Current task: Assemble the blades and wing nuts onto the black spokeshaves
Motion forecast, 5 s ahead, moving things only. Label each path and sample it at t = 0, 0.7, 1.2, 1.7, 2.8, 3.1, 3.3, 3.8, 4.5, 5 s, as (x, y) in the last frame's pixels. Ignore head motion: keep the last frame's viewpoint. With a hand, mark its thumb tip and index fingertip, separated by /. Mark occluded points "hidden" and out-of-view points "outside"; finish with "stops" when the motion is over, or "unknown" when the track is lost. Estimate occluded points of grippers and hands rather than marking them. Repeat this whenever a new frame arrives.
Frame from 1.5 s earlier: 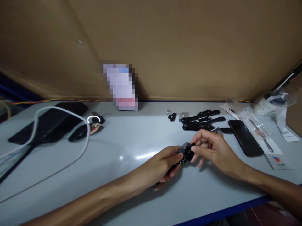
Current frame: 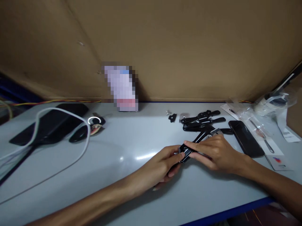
black spokeshave: (186, 153) (187, 150) (187, 150) (187, 149) (187, 149) (188, 151) (189, 156) (187, 159) (188, 161) (186, 162)
silver wing nut: (208, 135) (208, 135) (208, 135) (209, 136) (206, 150) (202, 149) (195, 144) (185, 152) hidden hidden
left hand: (191, 151)/(185, 160) (189, 148)/(180, 162) (189, 149)/(178, 161) (188, 148)/(178, 160) (188, 148)/(178, 161) (189, 150)/(180, 162) (190, 153)/(181, 165) (190, 154)/(180, 166) (189, 160)/(188, 161) (189, 159)/(191, 159)
right hand: (191, 154)/(183, 144) (206, 133)/(199, 136) (218, 128)/(224, 132) (213, 136)/(208, 139) (209, 150)/(210, 156) (203, 152)/(201, 152) (196, 145)/(192, 145) (196, 151)/(183, 153) (191, 153)/(182, 155) (190, 156)/(180, 154)

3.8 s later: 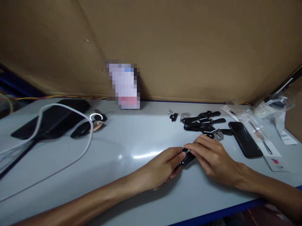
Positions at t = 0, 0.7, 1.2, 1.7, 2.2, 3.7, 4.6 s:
black spokeshave: (188, 158) (188, 159) (186, 161) (187, 161) (187, 163) (190, 163) (187, 164)
silver wing nut: (186, 151) hidden hidden (189, 154) (185, 156) (190, 158) (187, 159)
left hand: (191, 152)/(180, 164) (190, 159)/(189, 160) (190, 158)/(191, 158) (187, 158)/(192, 152) (188, 159)/(193, 156) stops
right hand: (197, 149)/(184, 152) (192, 152)/(183, 154) (191, 155)/(181, 152) (188, 158)/(185, 154) (188, 154)/(185, 160) (193, 154)/(205, 167) (192, 158)/(195, 168)

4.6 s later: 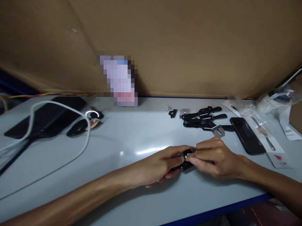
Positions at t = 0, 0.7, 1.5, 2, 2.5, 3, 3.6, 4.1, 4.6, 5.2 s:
black spokeshave: (187, 161) (188, 160) (188, 161) (190, 159) (192, 161) (190, 160) (185, 162) (177, 126) (168, 119) (160, 113)
silver wing nut: (187, 157) (188, 152) (188, 156) (189, 154) (189, 156) (189, 157) (181, 138) (175, 124) hidden hidden
left hand: (190, 157)/(193, 151) (186, 157)/(192, 150) (189, 158)/(193, 151) (190, 158)/(194, 150) (194, 161)/(198, 162) (193, 162)/(191, 168) (191, 167)/(190, 171) (180, 136)/(178, 128) unknown
right hand: (191, 156)/(195, 166) (191, 155)/(193, 163) (191, 156)/(201, 169) (195, 145)/(207, 160) (199, 136)/(207, 150) (189, 156)/(198, 155) (188, 156)/(195, 162) (202, 139)/(212, 151) (219, 112)/(214, 109) (215, 117)/(214, 118)

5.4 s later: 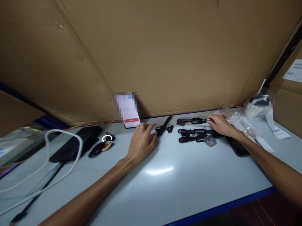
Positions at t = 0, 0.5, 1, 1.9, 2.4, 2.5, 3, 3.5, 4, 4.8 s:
black spokeshave: (196, 121) (177, 143) (171, 139) (171, 142) (171, 142) (171, 142) (172, 143) (172, 143) (173, 144) (175, 145)
slotted steel blade: (210, 141) (210, 141) (210, 141) (200, 143) (189, 148) (186, 151) (184, 149) (190, 154) (184, 153) (183, 153)
left hand: (156, 132)/(158, 126) (168, 146)/(172, 139) (174, 142)/(171, 155) (172, 142)/(173, 153) (172, 141)/(172, 154) (173, 141)/(171, 155) (174, 142)/(171, 157) (174, 141)/(173, 156) (174, 142)/(172, 157) (175, 144)/(170, 159)
right hand: (207, 121)/(208, 124) (189, 142)/(194, 145) (203, 114)/(201, 121) (201, 145)/(205, 146) (184, 147)/(187, 151) (183, 148)/(188, 155) (181, 152)/(186, 154) (181, 147)/(188, 152) stops

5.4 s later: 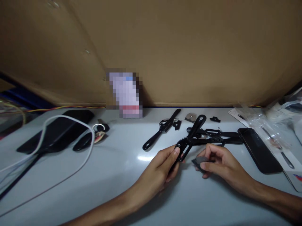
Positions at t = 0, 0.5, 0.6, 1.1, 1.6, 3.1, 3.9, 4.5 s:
black spokeshave: (184, 148) (192, 158) (192, 158) (192, 159) (192, 159) (187, 151) stops
slotted steel blade: (200, 163) (197, 167) (198, 169) (191, 158) (189, 155) (185, 148) stops
left hand: (186, 146)/(182, 164) (191, 155)/(184, 174) (190, 157)/(183, 175) (192, 162)/(183, 172) (192, 156)/(186, 173) (187, 150)/(179, 163) stops
right hand: (196, 165)/(206, 164) (196, 167)/(201, 167) (196, 168)/(200, 167) (202, 170)/(192, 150) (195, 161)/(198, 173) (208, 130)/(212, 139) (174, 122)/(175, 116) (210, 97)/(207, 100)

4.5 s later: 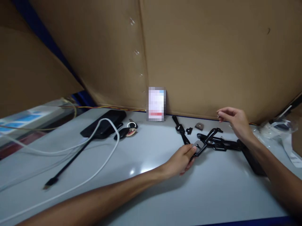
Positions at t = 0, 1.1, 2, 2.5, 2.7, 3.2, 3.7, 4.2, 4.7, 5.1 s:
black spokeshave: (199, 149) (199, 148) (210, 163) (211, 165) (207, 157) (202, 151) (202, 153) (202, 153) (203, 155) (201, 151)
slotted steel blade: (197, 148) (198, 145) (208, 160) (210, 161) (206, 154) (201, 148) (197, 150) (198, 151) (198, 152) (196, 147)
silver wing nut: (218, 114) (210, 151) (210, 151) (210, 151) (210, 151) (210, 151) hidden hidden hidden hidden
black cap plate: (189, 131) (189, 131) (189, 131) (189, 127) (199, 123) (217, 141) (201, 155) (201, 155) (203, 153) (201, 148)
left hand: (200, 147)/(193, 158) (203, 146)/(193, 159) (207, 160)/(198, 170) (210, 163)/(197, 171) (206, 155)/(197, 167) (203, 150)/(195, 162) (201, 152)/(199, 163) (202, 151)/(199, 165) (205, 155)/(201, 167) (202, 148)/(198, 163)
right hand: (217, 112)/(214, 114) (210, 144)/(207, 146) (208, 135)/(205, 133) (185, 125)/(186, 122) (195, 120)/(197, 119) (217, 137)/(220, 139) (201, 152)/(210, 159) (201, 151)/(207, 163) (201, 151)/(207, 168) (203, 154)/(203, 161)

